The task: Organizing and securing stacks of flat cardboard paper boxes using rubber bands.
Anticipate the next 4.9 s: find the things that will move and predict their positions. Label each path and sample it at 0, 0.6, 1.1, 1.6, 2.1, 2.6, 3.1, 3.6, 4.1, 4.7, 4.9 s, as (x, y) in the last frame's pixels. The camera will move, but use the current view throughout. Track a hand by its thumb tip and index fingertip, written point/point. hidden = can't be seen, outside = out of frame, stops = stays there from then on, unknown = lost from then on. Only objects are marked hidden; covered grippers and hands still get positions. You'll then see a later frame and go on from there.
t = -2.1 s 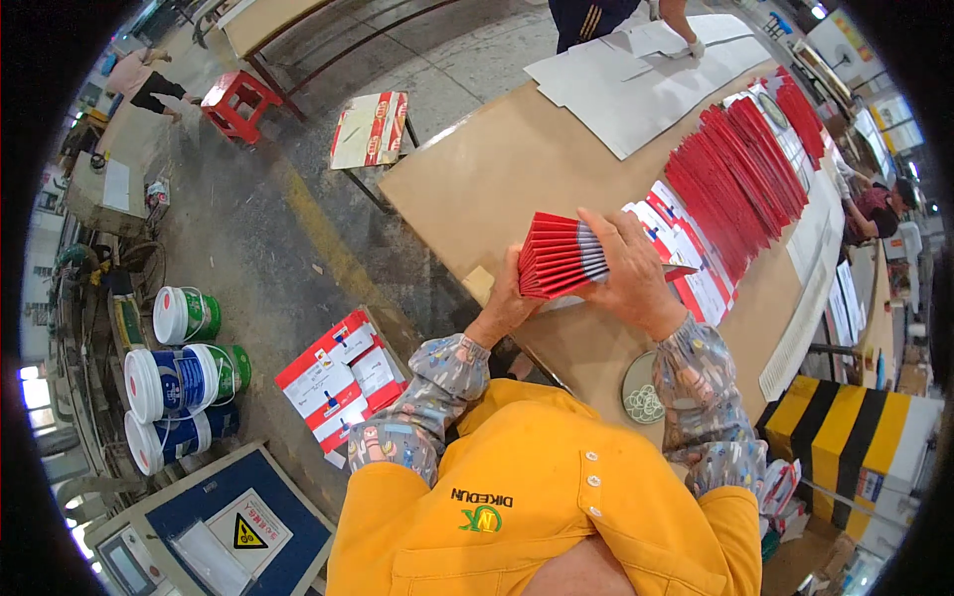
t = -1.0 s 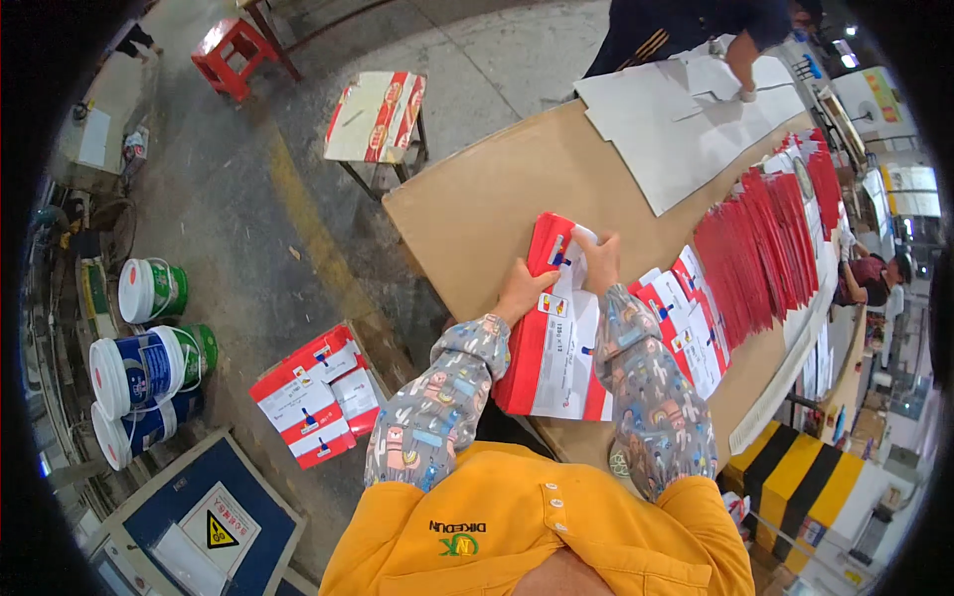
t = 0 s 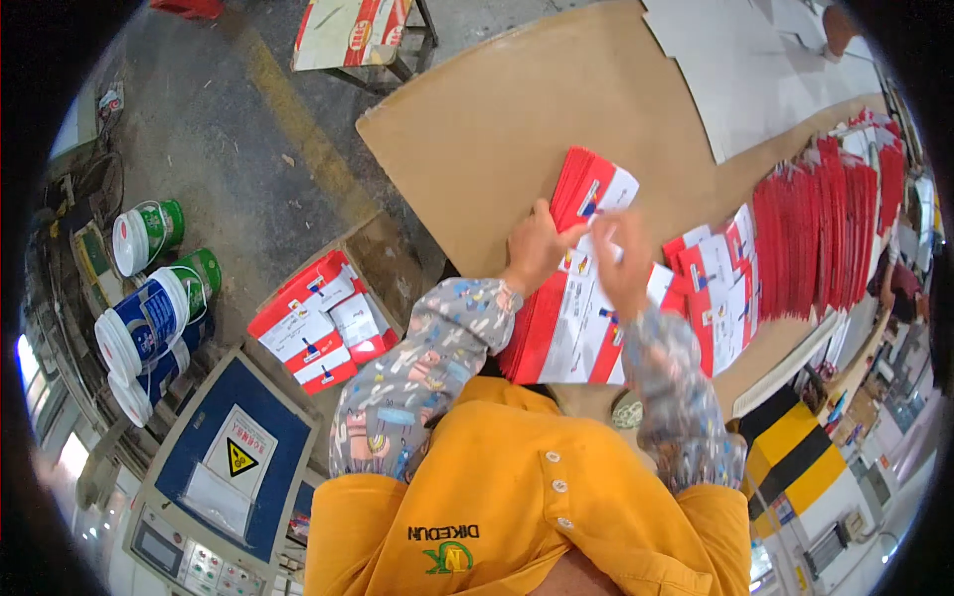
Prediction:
stack of flat red and white boxes: (574, 291) (595, 286) (592, 284) (658, 335) (648, 353) (653, 345) (660, 370) (659, 374) (657, 381) stops
left hand: (585, 231)/(545, 216) (589, 230)/(548, 215) (577, 220)/(556, 201) (613, 368)/(624, 295) (620, 372)/(624, 313) (622, 363)/(622, 322) (625, 358)/(624, 323) (628, 356)/(628, 323) (628, 362)/(630, 327) stops
right hand: (579, 234)/(586, 229) (481, 326)/(467, 300) (504, 354)/(500, 333) (626, 352)/(688, 322) (634, 360)/(662, 339) (676, 447)/(710, 459) (650, 433)/(665, 440) (652, 438)/(662, 446) (648, 440)/(679, 438) (654, 440)/(671, 440) (655, 442)/(672, 445)

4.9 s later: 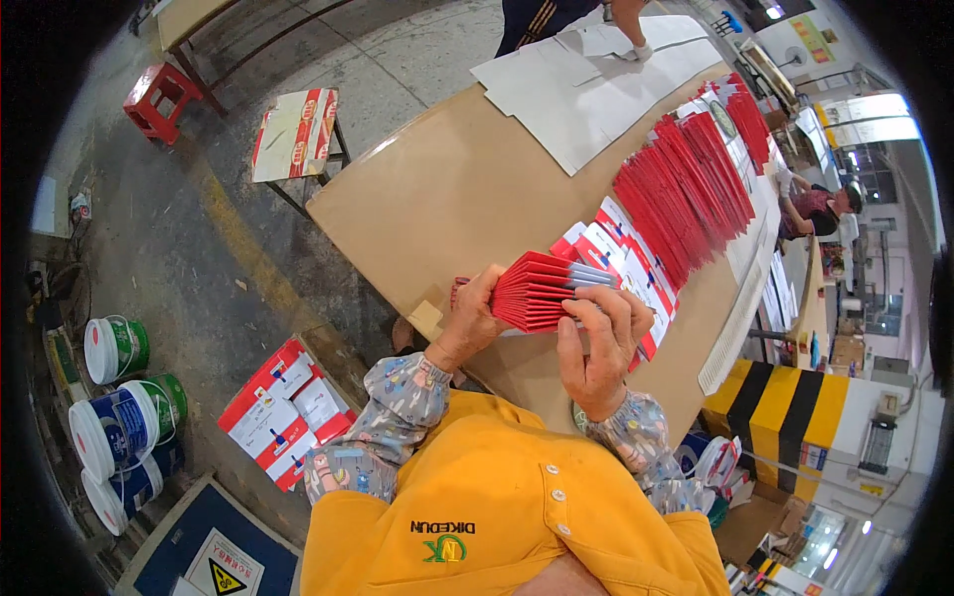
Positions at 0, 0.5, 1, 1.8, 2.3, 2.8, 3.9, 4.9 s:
stack of flat red and white boxes: (546, 292) (545, 299) (545, 305) (522, 298) (533, 284) (499, 310) (510, 306) (522, 319)
single flat red and white box: hidden hidden (553, 273) (695, 290) (642, 272) stops
left hand: (533, 308)/(521, 279) (533, 312)/(521, 279) (518, 312)/(513, 280) (505, 314)/(494, 280) (517, 305)/(508, 262) (483, 330)/(465, 289) (480, 313)/(464, 275) (504, 331)/(491, 284)
right hand: (565, 321)/(572, 304) (556, 312)/(574, 283) (597, 271)/(583, 266) (681, 197)/(690, 210) (553, 314)/(561, 267) (507, 317)/(523, 291) (586, 392)/(590, 394) (664, 324)/(660, 326)

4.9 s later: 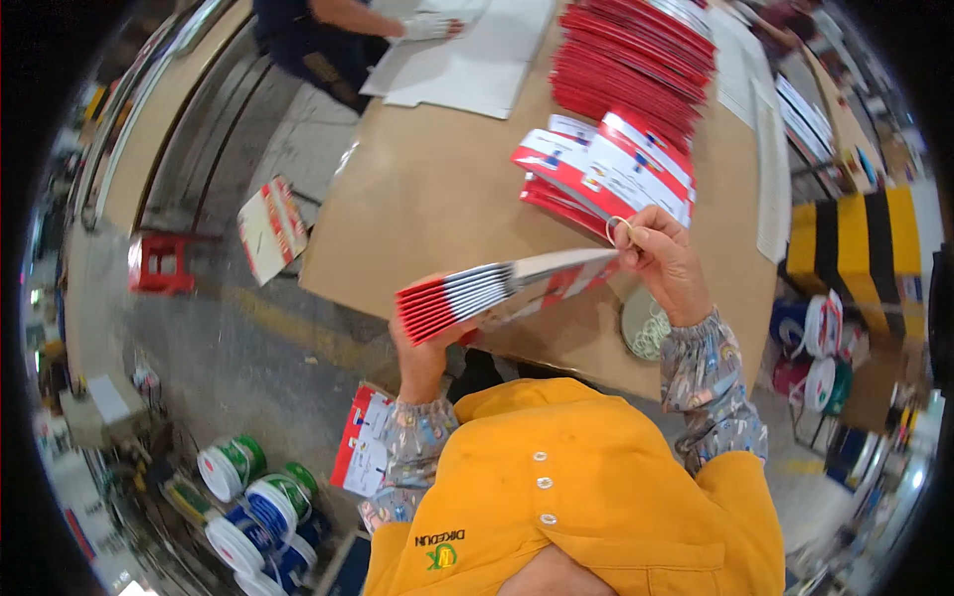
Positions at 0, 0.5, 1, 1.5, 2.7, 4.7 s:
stack of flat red and white boxes: (484, 295) (490, 301) (493, 323) (493, 314) (414, 457) (385, 483)
rubber band: (619, 231) (548, 239) (461, 252) (498, 297) (326, 448) hidden
left hand: (470, 316)/(439, 279) (507, 327)/(479, 281) (513, 341)/(489, 289) (518, 321)/(493, 266) (404, 494)/(391, 473) (390, 503)/(389, 496)
right hand: (637, 225)/(635, 229) (473, 251)/(476, 249) (458, 232)/(472, 240) (589, 340)/(582, 341) (460, 358)/(446, 335) (385, 432)/(384, 420)

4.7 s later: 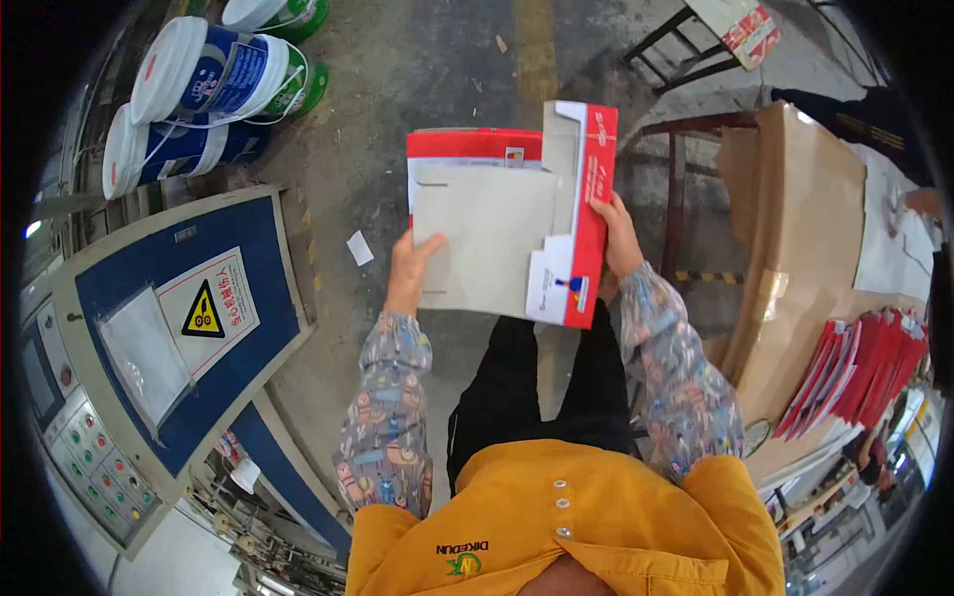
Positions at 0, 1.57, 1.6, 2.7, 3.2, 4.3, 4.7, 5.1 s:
stack of flat red and white boxes: (514, 231) (589, 218) stops
stack of flat red and white boxes: (812, 380) (812, 384) (809, 381) (785, 350) (751, 305) (828, 319) (831, 341) (818, 329)
small batch of flat red and white boxes: hidden hidden hidden (835, 395) (827, 375) hidden hidden hidden
left hand: (441, 240)/(439, 230) (710, 286)/(705, 268) (740, 313)/(735, 297) (803, 344)/(803, 324) (771, 302)/(767, 274) (838, 348)/(845, 324) (839, 382)/(862, 333) (824, 363)/(833, 328)
right hand: (593, 204)/(589, 191) (793, 416)/(821, 424) (791, 416)/(819, 421) (792, 422)/(804, 417) (792, 399)/(815, 392) (834, 383)/(858, 383) (837, 389)/(860, 382) (844, 381)/(861, 384)

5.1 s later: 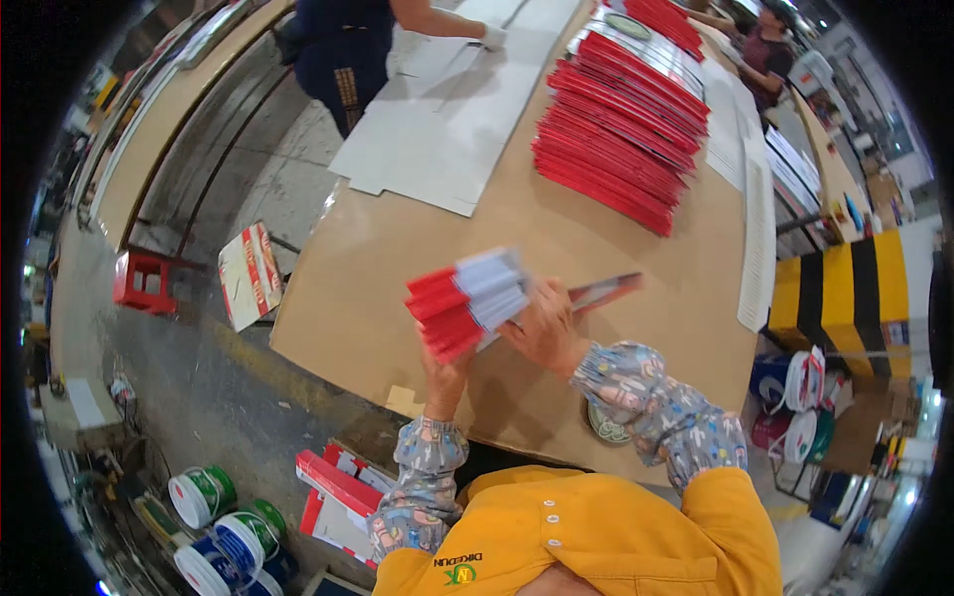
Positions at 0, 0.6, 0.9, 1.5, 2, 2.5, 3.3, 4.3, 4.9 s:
stack of flat red and white boxes: (480, 301) (492, 339) (484, 346) (486, 345) (492, 346) (495, 346) (474, 315) (521, 324) (501, 304)
batch of flat red boxes: hidden (620, 139) (620, 139) (624, 137) (614, 138) (532, 215) hidden hidden hidden
left hand: (482, 341)/(453, 311) (438, 334)/(422, 324) (432, 341)/(415, 331) (432, 337)/(415, 329) (435, 337)/(420, 331) (444, 335)/(428, 337) (457, 326)/(434, 304) (506, 350)/(438, 307) (492, 327)/(457, 311)
right hand: (497, 324)/(514, 279) (663, 180)/(669, 165) (659, 166)/(659, 158) (660, 182)/(659, 176) (661, 184)/(664, 176) (587, 270)/(576, 250) (488, 322)/(501, 265) (526, 337)/(519, 321) (455, 387)/(456, 259)

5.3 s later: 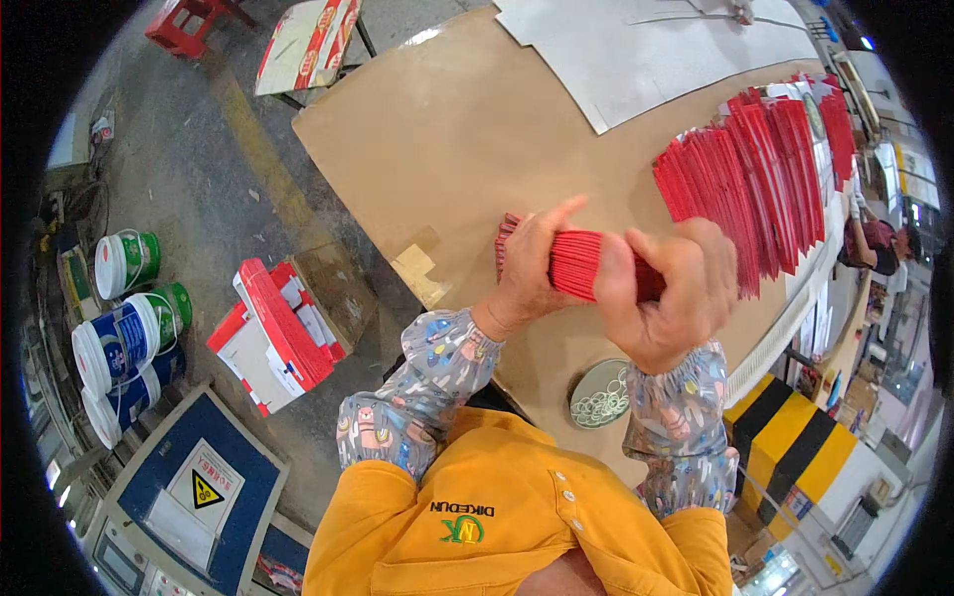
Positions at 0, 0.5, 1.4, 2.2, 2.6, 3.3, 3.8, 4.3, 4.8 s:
stack of flat red and white boxes: (590, 265) (594, 276) (622, 286) (627, 279) (627, 294) (624, 303) (620, 302) (621, 305) (614, 310)
left hand: (600, 278)/(578, 227) (603, 289)/(586, 243) (609, 302)/(596, 237) (598, 285)/(582, 255) (595, 289)/(582, 256) (598, 297)/(590, 253) (596, 294)/(588, 256) (597, 296)/(588, 259) (596, 303)/(593, 266)
right hand: (601, 240)/(635, 242) (603, 257)/(634, 250) (739, 285)/(671, 242) (630, 357)/(652, 340) (630, 357)/(647, 350) (621, 365)/(647, 346) (627, 355)/(645, 340) (628, 353)/(644, 345) (620, 339)/(648, 308)

